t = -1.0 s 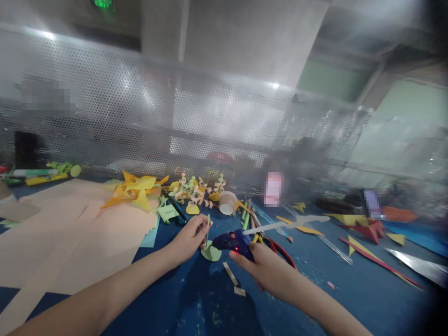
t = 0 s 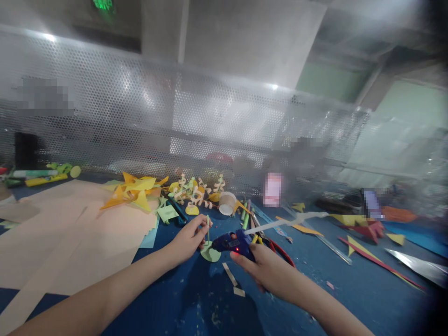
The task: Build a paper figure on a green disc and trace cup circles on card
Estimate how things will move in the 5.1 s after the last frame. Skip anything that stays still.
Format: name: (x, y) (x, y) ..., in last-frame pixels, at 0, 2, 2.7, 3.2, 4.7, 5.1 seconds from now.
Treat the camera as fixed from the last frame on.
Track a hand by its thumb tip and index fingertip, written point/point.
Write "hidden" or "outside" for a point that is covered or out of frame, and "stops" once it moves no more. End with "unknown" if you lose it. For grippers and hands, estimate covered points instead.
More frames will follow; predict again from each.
blue hot glue gun: (237, 244) hidden (318, 260) stops
left hand: (211, 226)/(210, 231) (214, 231)/(214, 237) (213, 232)/(214, 232) (208, 222)/(213, 236) (205, 233)/(212, 230) (210, 232)/(214, 232)

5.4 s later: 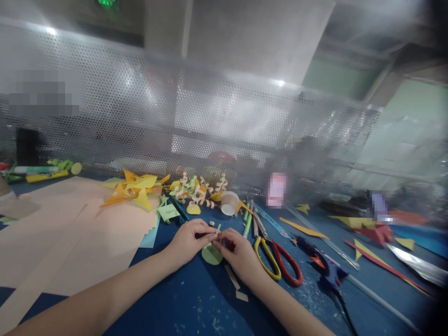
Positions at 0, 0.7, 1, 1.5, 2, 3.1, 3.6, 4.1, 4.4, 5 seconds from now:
long peach paper strip: (51, 262) (51, 262) (51, 262) (51, 262) (51, 262) (51, 262) (36, 273) (134, 264) (167, 286) (144, 309)
narrow peach paper scrap: (232, 277) (232, 277) (232, 277) (232, 277) (232, 277) (232, 277) (232, 277) (232, 277) (232, 277) (238, 285)
left hand: (215, 234)/(221, 234) (215, 235)/(220, 235) (215, 236)/(219, 235) (214, 226)/(219, 237) (196, 202)/(199, 212) unknown
right hand: (214, 240)/(214, 245) (216, 240)/(215, 246) (215, 241)/(214, 246) (225, 235)/(219, 247) (234, 227)/(234, 238) (204, 277)/(204, 294) (185, 315)/(180, 334) outside/(162, 289) outside (245, 297)/(234, 298)

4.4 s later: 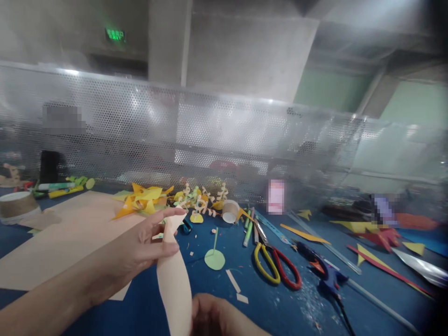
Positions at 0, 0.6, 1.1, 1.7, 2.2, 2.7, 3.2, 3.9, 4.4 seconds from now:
long peach paper strip: (175, 283) (155, 308) (164, 319) (190, 320) (207, 307) (205, 310) (210, 309) (208, 307) (208, 305)
left hand: (178, 241)/(181, 211) (160, 289)/(166, 262) (162, 335)/(173, 325) (182, 316)/(181, 308) (185, 319)/(205, 311) outside/(206, 323) (207, 310)/(210, 317) (205, 308)/(224, 318) (204, 308)/(222, 320)
right hand: outside/(186, 334) (244, 295)/(234, 297) (252, 230)/(241, 220) (200, 335)/(208, 322) (229, 306)/(223, 318) (234, 312)/(228, 323) (241, 309)/(242, 316) (244, 305)/(253, 308) (244, 291)/(236, 295)

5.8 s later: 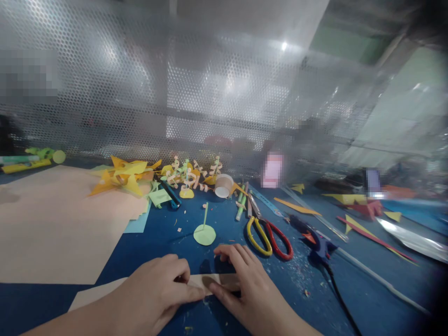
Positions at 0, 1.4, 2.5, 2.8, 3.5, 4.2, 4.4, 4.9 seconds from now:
long peach paper strip: (193, 283) (190, 287) (173, 288) (171, 289) (166, 289) (158, 292) (157, 291) (143, 293)
left hand: (186, 293)/(212, 299) (183, 292)/(201, 304) (152, 292)/(166, 307) (152, 297)/(163, 308) (132, 306)/(144, 306) (105, 307)/(115, 307) (100, 303)/(109, 303) (85, 308)/(94, 303)
right hand: (216, 281)/(215, 258) (238, 245)/(221, 233) (201, 311)/(182, 298) (201, 309)/(184, 300) (172, 333)/(156, 309) (166, 326)/(145, 311) (164, 322)/(146, 314) (145, 326)/(123, 315)

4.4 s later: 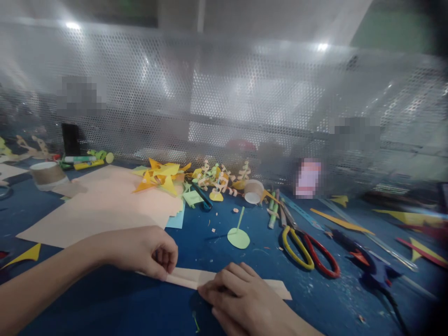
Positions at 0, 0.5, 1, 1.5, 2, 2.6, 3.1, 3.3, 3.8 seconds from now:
long peach paper strip: (208, 279) (196, 278) (187, 276) (184, 274) stops
left hand: (164, 279)/(170, 281) (153, 280)/(158, 278) (146, 278)/(151, 277) (144, 276)/(147, 277) (135, 277)/(141, 275) (131, 274)/(143, 271) (143, 279)/(145, 264) (162, 287)/(160, 267) (145, 285)/(151, 266)
right hand: (216, 307)/(199, 297) (202, 306)/(182, 293) (188, 308)/(171, 291) (183, 308)/(165, 289) (182, 308)/(163, 289) (182, 303)/(162, 287) stops

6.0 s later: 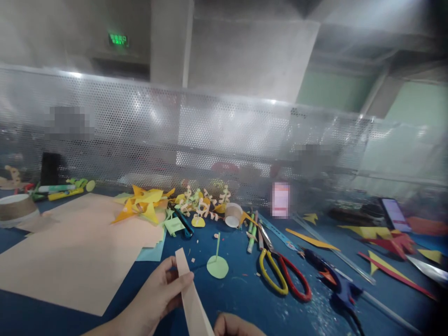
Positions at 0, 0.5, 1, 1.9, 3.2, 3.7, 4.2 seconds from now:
long peach paper strip: (197, 315) (208, 317) (205, 320) (208, 297) (206, 296) (198, 289) (203, 300)
left hand: (196, 271)/(188, 269) (207, 290)/(209, 276) (191, 254)/(196, 255) (192, 258)/(194, 268) (199, 287)/(204, 277) (197, 273)/(203, 273) (203, 287)/(204, 294)

